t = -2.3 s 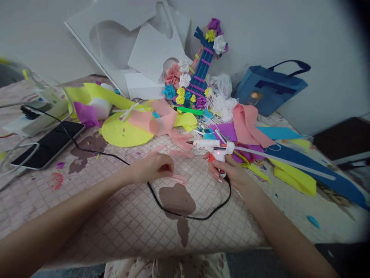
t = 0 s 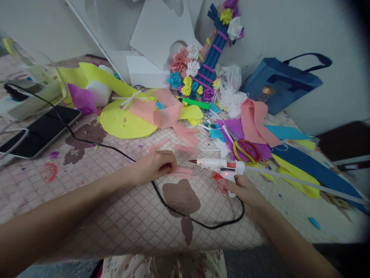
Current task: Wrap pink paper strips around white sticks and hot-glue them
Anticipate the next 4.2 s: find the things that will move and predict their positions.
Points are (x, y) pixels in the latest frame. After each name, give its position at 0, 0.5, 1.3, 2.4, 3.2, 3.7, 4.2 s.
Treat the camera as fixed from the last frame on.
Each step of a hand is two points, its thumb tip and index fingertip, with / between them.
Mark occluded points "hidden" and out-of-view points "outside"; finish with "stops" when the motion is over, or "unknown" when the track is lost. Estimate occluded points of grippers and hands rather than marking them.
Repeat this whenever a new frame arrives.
white hot glue gun: (225, 168) (224, 170) (225, 170) (223, 178) (222, 176) (223, 175) (226, 182)
left hand: (171, 169)/(172, 174) (173, 173)/(176, 173) (178, 177)/(176, 176) (181, 167)/(182, 169) (181, 168)/(179, 170) (160, 143)/(163, 140) (178, 174)/(179, 176)
right hand: (218, 180)/(215, 181) (217, 181)/(217, 187) (217, 182)/(212, 180) (214, 192)/(208, 189) (214, 191)/(208, 187) (214, 190)/(210, 186) (217, 195)/(212, 191)

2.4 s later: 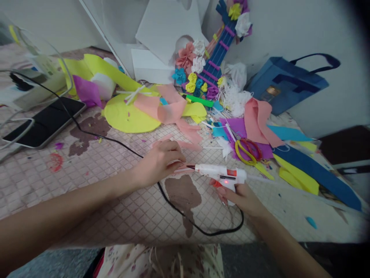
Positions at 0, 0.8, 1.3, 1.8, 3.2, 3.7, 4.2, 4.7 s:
white hot glue gun: (225, 175) (224, 173) (226, 172) (228, 179) (227, 185) (226, 185) (228, 184) (222, 186)
left hand: (184, 162)/(186, 164) (185, 164)/(182, 165) (165, 138)/(167, 135) (181, 169)/(182, 171) (181, 173)/(183, 172) (184, 173)/(186, 169) (180, 170)/(176, 172) (185, 172)/(179, 171)
right hand: (216, 188)/(210, 185) (216, 186)/(210, 183) (216, 185)/(212, 182) (219, 191)/(213, 187) (219, 195)/(214, 190) (218, 196)/(212, 190) (220, 196)/(215, 191) (216, 198)/(214, 197)

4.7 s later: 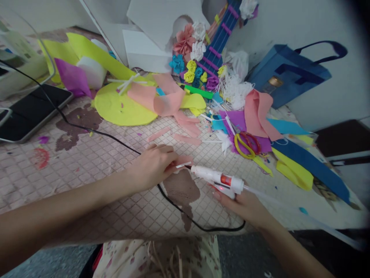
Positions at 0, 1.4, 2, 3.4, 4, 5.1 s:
white hot glue gun: (221, 181) (203, 185) (207, 184) (204, 185) (229, 180) (232, 145)
left hand: (184, 167)/(177, 166) (171, 165)/(175, 168) stops
right hand: (215, 192)/(212, 191) (200, 196)/(203, 198) (204, 193)/(205, 195) (200, 197)/(200, 195) (221, 188)/(219, 190) (240, 162)/(243, 159)

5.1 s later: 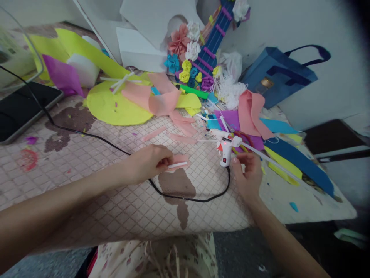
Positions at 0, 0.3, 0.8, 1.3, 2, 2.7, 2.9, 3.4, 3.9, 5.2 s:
left hand: (166, 166)/(170, 168) (165, 165)/(169, 168) (167, 169)/(168, 170) (168, 168)/(169, 169) (165, 166)/(168, 164) (164, 164)/(167, 161) (161, 158)/(166, 154) (174, 170)/(181, 163) (178, 165)/(180, 165) (175, 167)/(170, 168)
right hand: (234, 161)/(237, 157) (198, 174)/(193, 169) (188, 168)/(184, 167) (186, 167)/(181, 169) (187, 167)/(182, 168) (187, 167)/(183, 169) (187, 167)/(183, 169) (186, 167)/(182, 167) (187, 165)/(181, 165) (185, 167)/(180, 168)

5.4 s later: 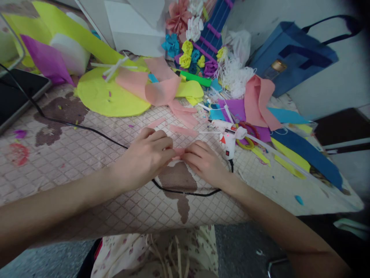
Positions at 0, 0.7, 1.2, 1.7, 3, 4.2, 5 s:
left hand: (175, 157)/(170, 159) (172, 160)/(165, 166) (171, 160)/(164, 165) (174, 159)/(166, 161) (169, 157)/(164, 161) (173, 156)/(168, 160) (174, 154)/(169, 159)
right hand: (185, 161)/(180, 161) (187, 163)/(177, 160) (188, 162)/(182, 162) (187, 159)/(183, 159) (182, 160)/(180, 158) (184, 157)/(180, 159) (183, 153)/(181, 152)

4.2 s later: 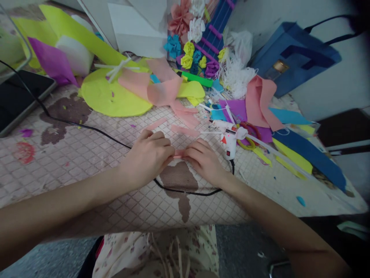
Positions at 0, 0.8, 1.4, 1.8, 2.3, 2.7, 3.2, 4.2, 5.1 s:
small pink paper strip: (178, 154) (178, 154) (177, 156) (179, 156) (177, 155) (176, 154) (182, 138) (175, 138) (175, 140)
left hand: (174, 155)/(169, 160) (175, 154)/(171, 158) (173, 155)/(168, 159) (173, 156)/(166, 160) (173, 153)/(166, 160) (173, 152)/(174, 152) (188, 151)/(182, 147) (182, 144)/(178, 144) (180, 140)/(173, 142)
right hand: (185, 157)/(181, 159) (184, 152)/(182, 152) (184, 154)/(183, 158) (180, 160)/(180, 156) (181, 158)/(180, 159) (182, 156)/(181, 159) (188, 148)/(190, 152) (183, 152)/(185, 154) (185, 151)/(181, 151)

